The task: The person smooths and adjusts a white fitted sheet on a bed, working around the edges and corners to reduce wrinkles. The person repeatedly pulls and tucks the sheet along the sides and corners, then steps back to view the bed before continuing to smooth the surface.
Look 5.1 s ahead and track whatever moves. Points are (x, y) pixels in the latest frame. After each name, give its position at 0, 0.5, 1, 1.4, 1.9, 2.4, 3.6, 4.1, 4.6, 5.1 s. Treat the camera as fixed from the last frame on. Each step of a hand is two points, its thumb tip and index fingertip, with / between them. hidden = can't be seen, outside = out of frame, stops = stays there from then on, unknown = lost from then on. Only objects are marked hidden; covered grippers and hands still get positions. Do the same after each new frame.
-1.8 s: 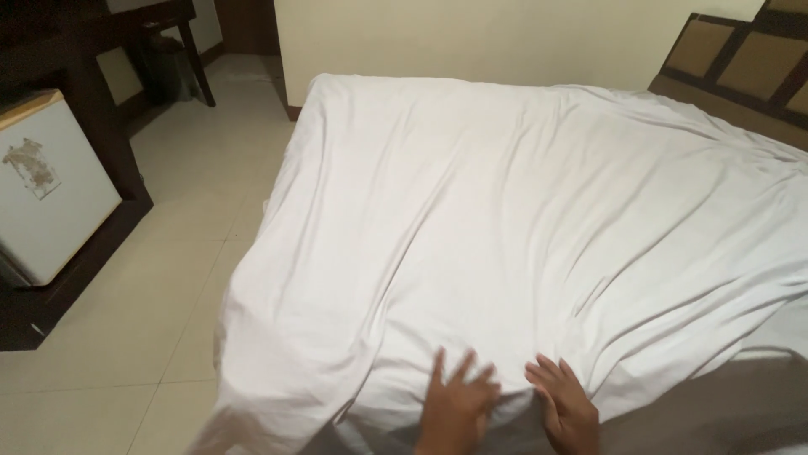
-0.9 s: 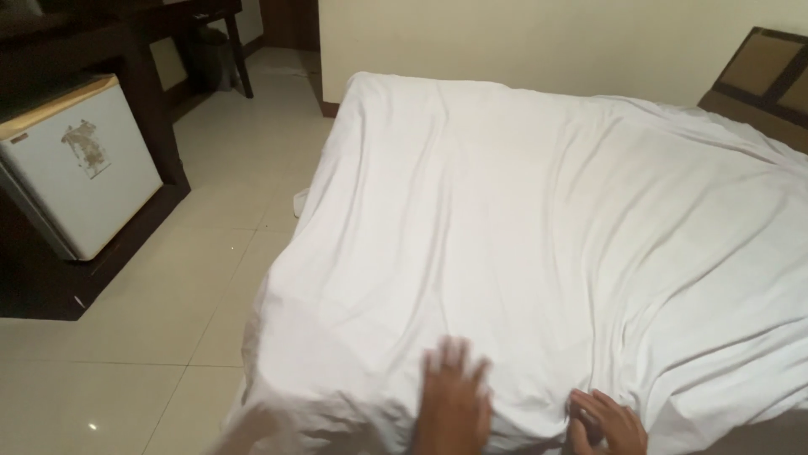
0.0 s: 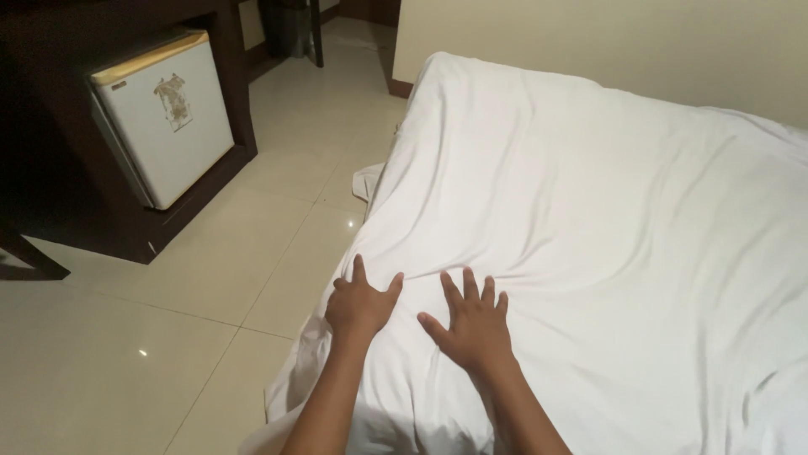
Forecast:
white bed sheet: (606, 240) (618, 245) (669, 252) (695, 254) (702, 258) (649, 222) (754, 241) (797, 260) stops
left hand: (402, 279)/(353, 258) (371, 282)/(349, 263) (546, 360)/(537, 308) (616, 392)/(614, 356) (616, 371)/(621, 358) (612, 360)/(607, 330) (625, 359)/(621, 334) (765, 402)/(745, 350) (760, 406)/(748, 356) (741, 405)/(742, 367)
right hand: (422, 319)/(450, 275) (448, 300)/(470, 278) (566, 359)/(584, 325) (658, 378)/(663, 356) (671, 378)/(682, 354) (657, 364)/(673, 338) (690, 382)/(700, 353) outside outside outside

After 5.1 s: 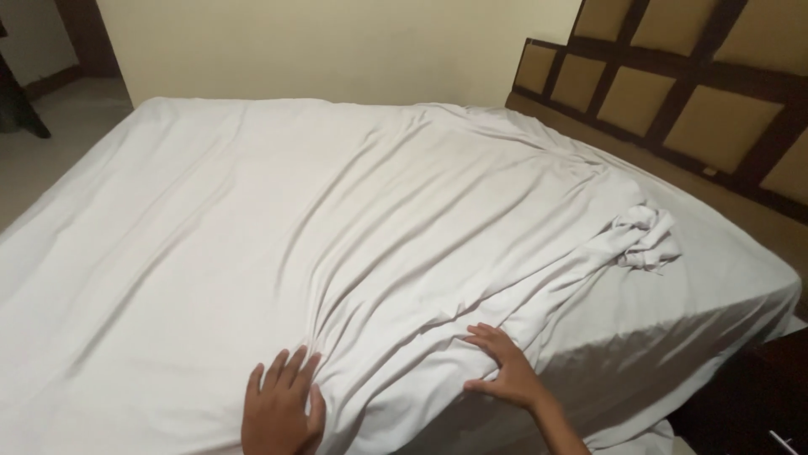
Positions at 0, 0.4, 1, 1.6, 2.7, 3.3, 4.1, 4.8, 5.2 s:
white bed sheet: (347, 240) (342, 247) (358, 239) (361, 243) (330, 249) (325, 247) (340, 241) stops
left hand: (316, 390)/(316, 352) (453, 419)/(436, 352) (458, 423)/(470, 394) outside/(483, 454) (385, 382)/(383, 364) (392, 379)/(394, 372) (497, 364)/(482, 320) (495, 370)/(505, 360) (505, 391)/(513, 377)
right hand: (468, 381)/(466, 341) (475, 368)/(464, 344) (503, 389)/(489, 372) (523, 446)/(517, 434) (412, 364)/(414, 366) (421, 358)/(423, 366) (505, 328)/(515, 315) (565, 367)/(560, 367) (575, 378)/(572, 384)

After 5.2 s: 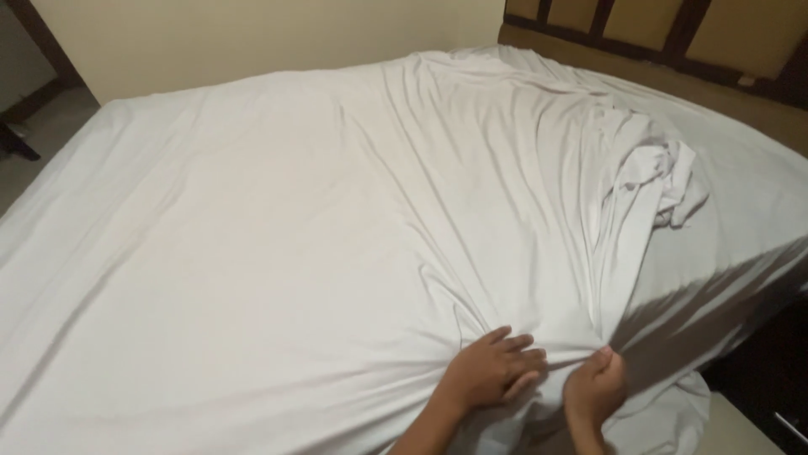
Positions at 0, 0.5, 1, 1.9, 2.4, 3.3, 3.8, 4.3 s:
white bed sheet: (335, 227) (345, 227) (349, 243) (312, 236) (196, 281) outside outside outside
left hand: (535, 373)/(541, 357) (498, 329)/(476, 288) (430, 362)/(398, 324) outside/(129, 426) outside/(102, 421) outside outside outside
right hand: (606, 349)/(603, 355) (483, 318)/(479, 294) (477, 313)/(477, 293) (512, 295)/(521, 279) unknown

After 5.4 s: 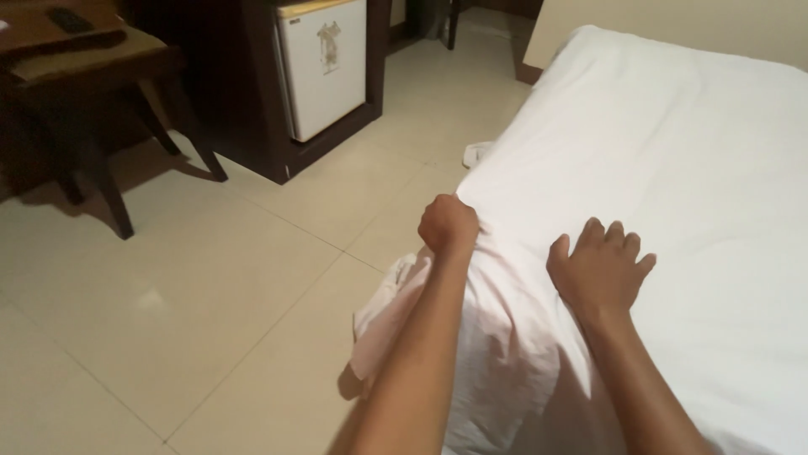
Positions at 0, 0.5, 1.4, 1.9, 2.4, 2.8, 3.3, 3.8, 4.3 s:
white bed sheet: (675, 209) (701, 207) outside outside outside outside stops
left hand: (455, 197)/(454, 215) (465, 188)/(447, 181) (704, 293)/(680, 250) (724, 311)/(718, 278) (780, 309)/(749, 265) (779, 310)/(746, 284) (765, 283)/(739, 285) outside outside
right hand: (561, 240)/(588, 224) (526, 307)/(538, 252) (746, 314)/(772, 283) (785, 359)/(773, 307) outside outside outside outside outside

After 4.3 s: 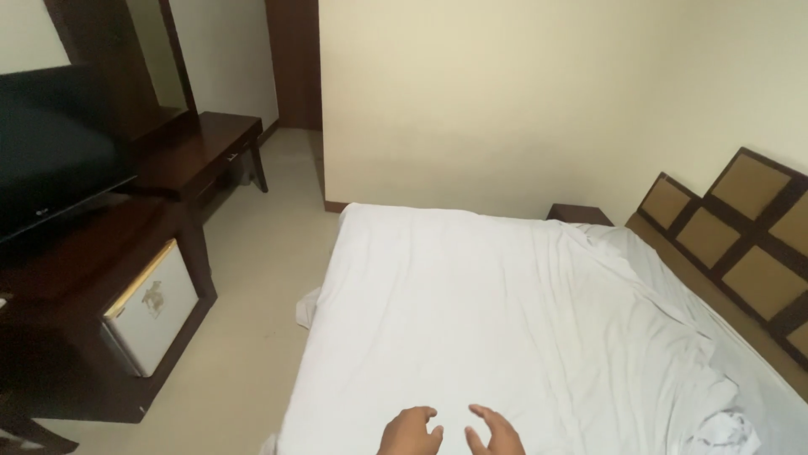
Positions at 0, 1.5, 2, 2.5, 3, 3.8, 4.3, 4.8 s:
left hand: (437, 429)/(427, 416) outside outside outside (260, 453)/(278, 443) (251, 437)/(267, 440) outside outside
right hand: (467, 433)/(471, 411) outside outside outside outside outside outside outside

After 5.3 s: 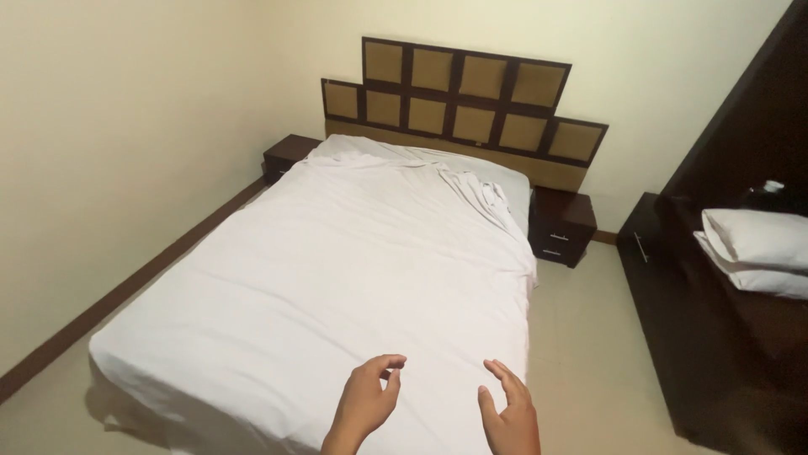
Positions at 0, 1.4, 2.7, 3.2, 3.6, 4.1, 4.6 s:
left hand: (397, 373)/(403, 361) (374, 374)/(376, 357) (342, 383)/(349, 371) (325, 394)/(330, 382) (290, 394)/(298, 381) (184, 403)/(196, 389) (149, 389)/(161, 376)
right hand: (483, 388)/(488, 364) (435, 383)/(448, 351) (407, 384)/(408, 366) (387, 382)/(386, 364) (356, 376)/(357, 358) (262, 392)/(267, 372) (232, 371)/(237, 353)

